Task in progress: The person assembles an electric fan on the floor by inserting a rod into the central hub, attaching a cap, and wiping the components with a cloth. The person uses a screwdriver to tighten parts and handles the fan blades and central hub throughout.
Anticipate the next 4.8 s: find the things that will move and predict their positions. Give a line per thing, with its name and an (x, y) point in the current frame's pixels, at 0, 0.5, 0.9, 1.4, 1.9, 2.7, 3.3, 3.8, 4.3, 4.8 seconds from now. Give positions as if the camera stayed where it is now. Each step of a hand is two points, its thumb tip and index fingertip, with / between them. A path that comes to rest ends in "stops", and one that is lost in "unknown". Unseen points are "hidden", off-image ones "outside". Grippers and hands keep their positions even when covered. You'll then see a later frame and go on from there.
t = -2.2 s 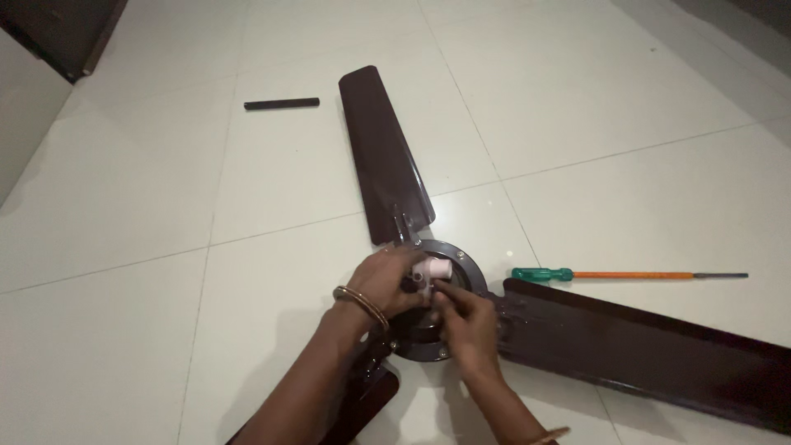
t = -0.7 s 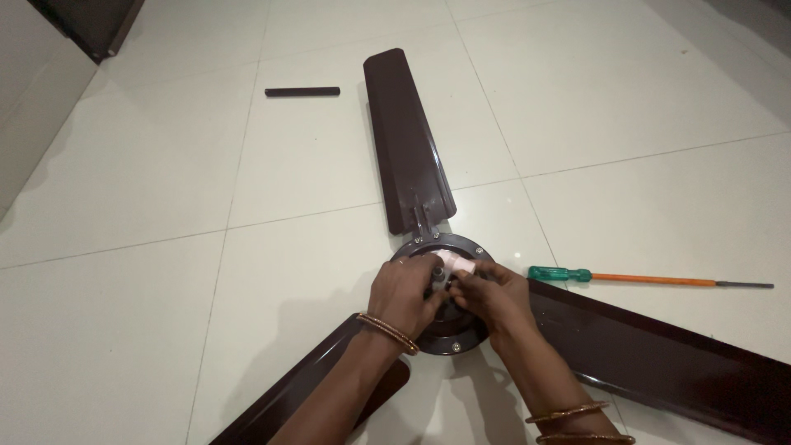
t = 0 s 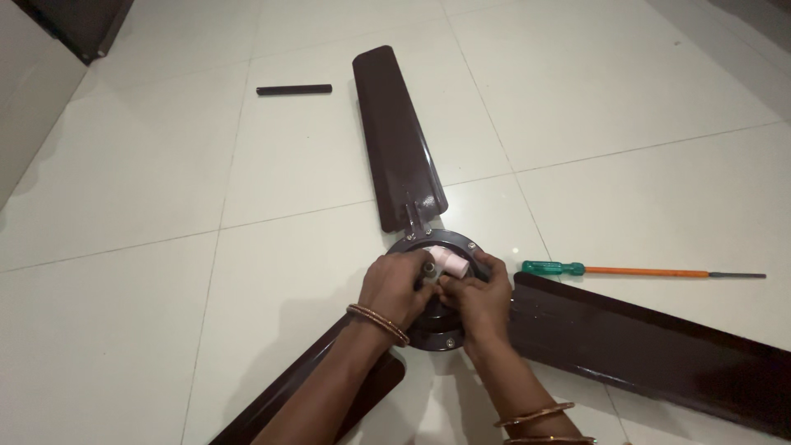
left hand: (435, 284)/(428, 269) (433, 285)/(430, 271) (438, 290)/(426, 271) (426, 275)/(428, 261) (434, 270)/(431, 269) (436, 283)/(436, 256) (426, 294)/(431, 228) (431, 271)/(428, 268) stops
right hand: (444, 279)/(474, 257) (444, 280)/(483, 254) (450, 277)/(487, 254) (447, 279)/(478, 246) (449, 276)/(470, 243) (450, 280)/(469, 242) (447, 282)/(456, 236) (451, 279)/(465, 240) (450, 280)/(476, 251) (449, 285)/(465, 275)

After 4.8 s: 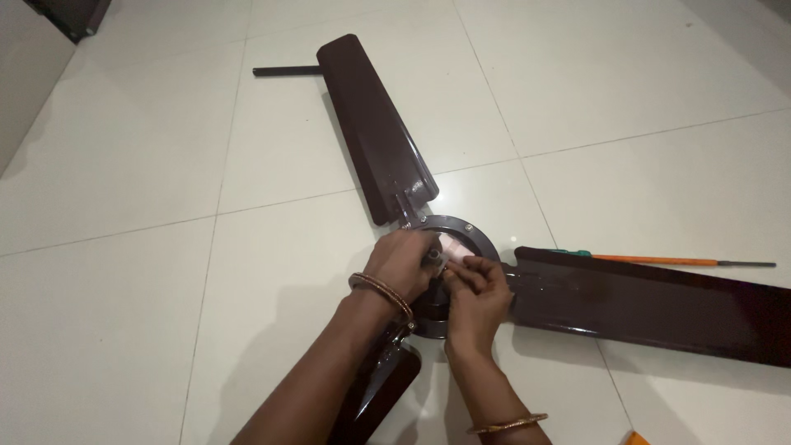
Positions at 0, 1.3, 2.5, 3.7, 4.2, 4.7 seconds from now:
left hand: (433, 264)/(431, 254) (430, 261)/(422, 246) (437, 271)/(438, 273) stops
right hand: (448, 271)/(464, 261) (456, 269)/(466, 254) (451, 256)/(453, 231) (452, 262)/(444, 273) (446, 268)/(438, 267) (449, 270)/(443, 264)

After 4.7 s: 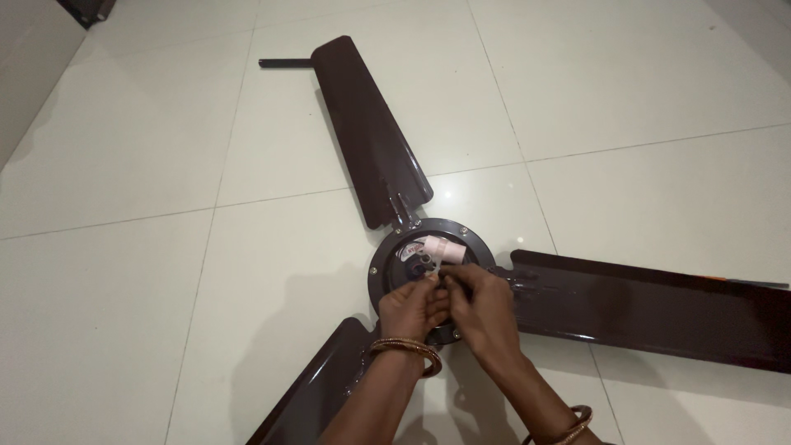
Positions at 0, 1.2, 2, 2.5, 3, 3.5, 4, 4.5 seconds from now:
orange screwdriver with green handle: (692, 276) (692, 276) (692, 276) (655, 272) (765, 234) outside outside outside
left hand: (434, 276)/(441, 283) (421, 281)/(428, 290) (425, 266)/(430, 275) (426, 262)/(429, 273) (425, 262)/(430, 271) stops
right hand: (450, 279)/(444, 272) (605, 195)/(605, 188) (645, 293)/(639, 271) (566, 260)/(567, 262) (631, 213)/(626, 187) outside (756, 345)/(750, 331) (736, 344)/(735, 338)

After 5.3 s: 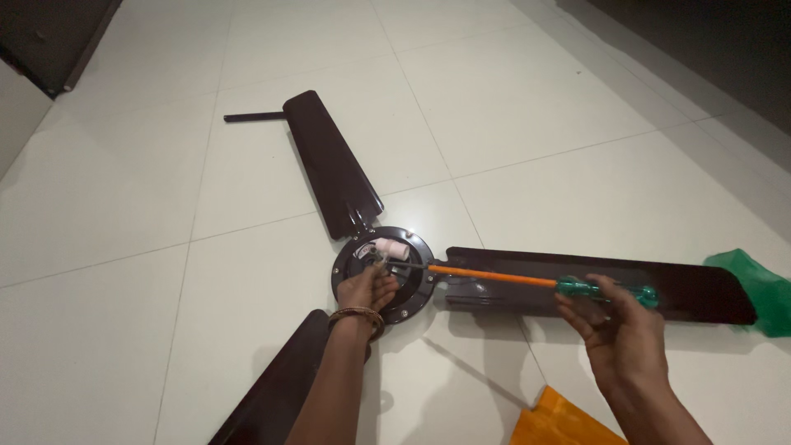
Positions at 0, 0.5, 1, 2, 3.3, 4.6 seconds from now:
right hand: (607, 279)/(592, 280) (607, 278)/(616, 267) (610, 271)/(612, 291) (607, 282)/(610, 304) (616, 303)/(616, 293) (614, 311)/(614, 304)

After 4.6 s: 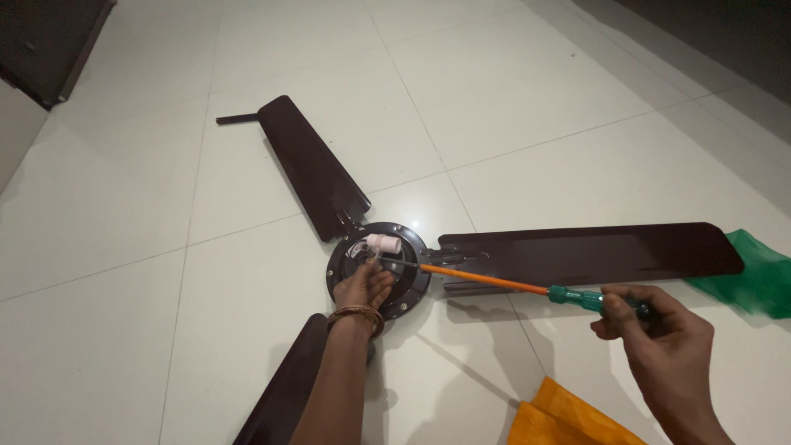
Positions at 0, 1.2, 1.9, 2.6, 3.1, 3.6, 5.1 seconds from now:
orange screwdriver with green handle: (519, 286) (520, 282) (518, 281) (521, 289) (508, 297) (509, 295) (509, 305)
right hand: (608, 300)/(608, 293) (610, 290)/(602, 286) (613, 267)/(605, 316) (603, 331)/(608, 310) (593, 348)/(584, 315) (587, 333)/(594, 312) (592, 356)/(584, 338)

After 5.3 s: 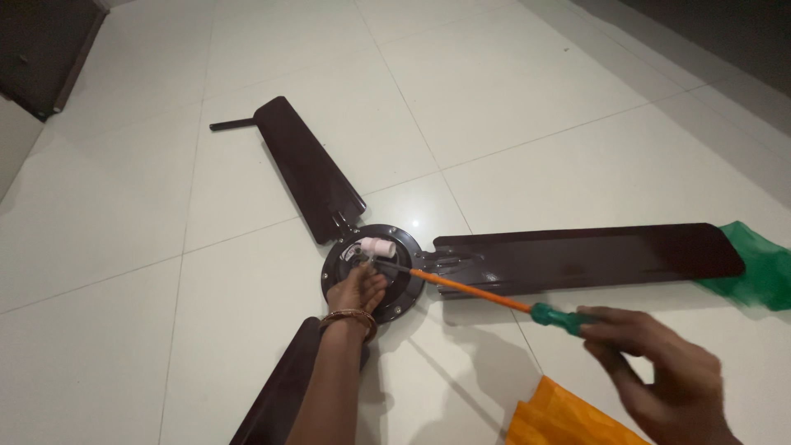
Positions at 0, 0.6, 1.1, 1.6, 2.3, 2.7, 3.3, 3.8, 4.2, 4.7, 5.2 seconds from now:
orange screwdriver with green handle: (507, 302) (481, 191) (449, 183) stops
right hand: (594, 344)/(587, 328) (525, 205)/(529, 196) (491, 210)/(495, 197) (378, 260)/(377, 255) (377, 261)/(379, 261) (376, 259)/(375, 259) (377, 262)/(377, 257) (380, 259)/(381, 261) (378, 263)/(375, 255) (377, 261)/(376, 258) (375, 257)/(380, 258)

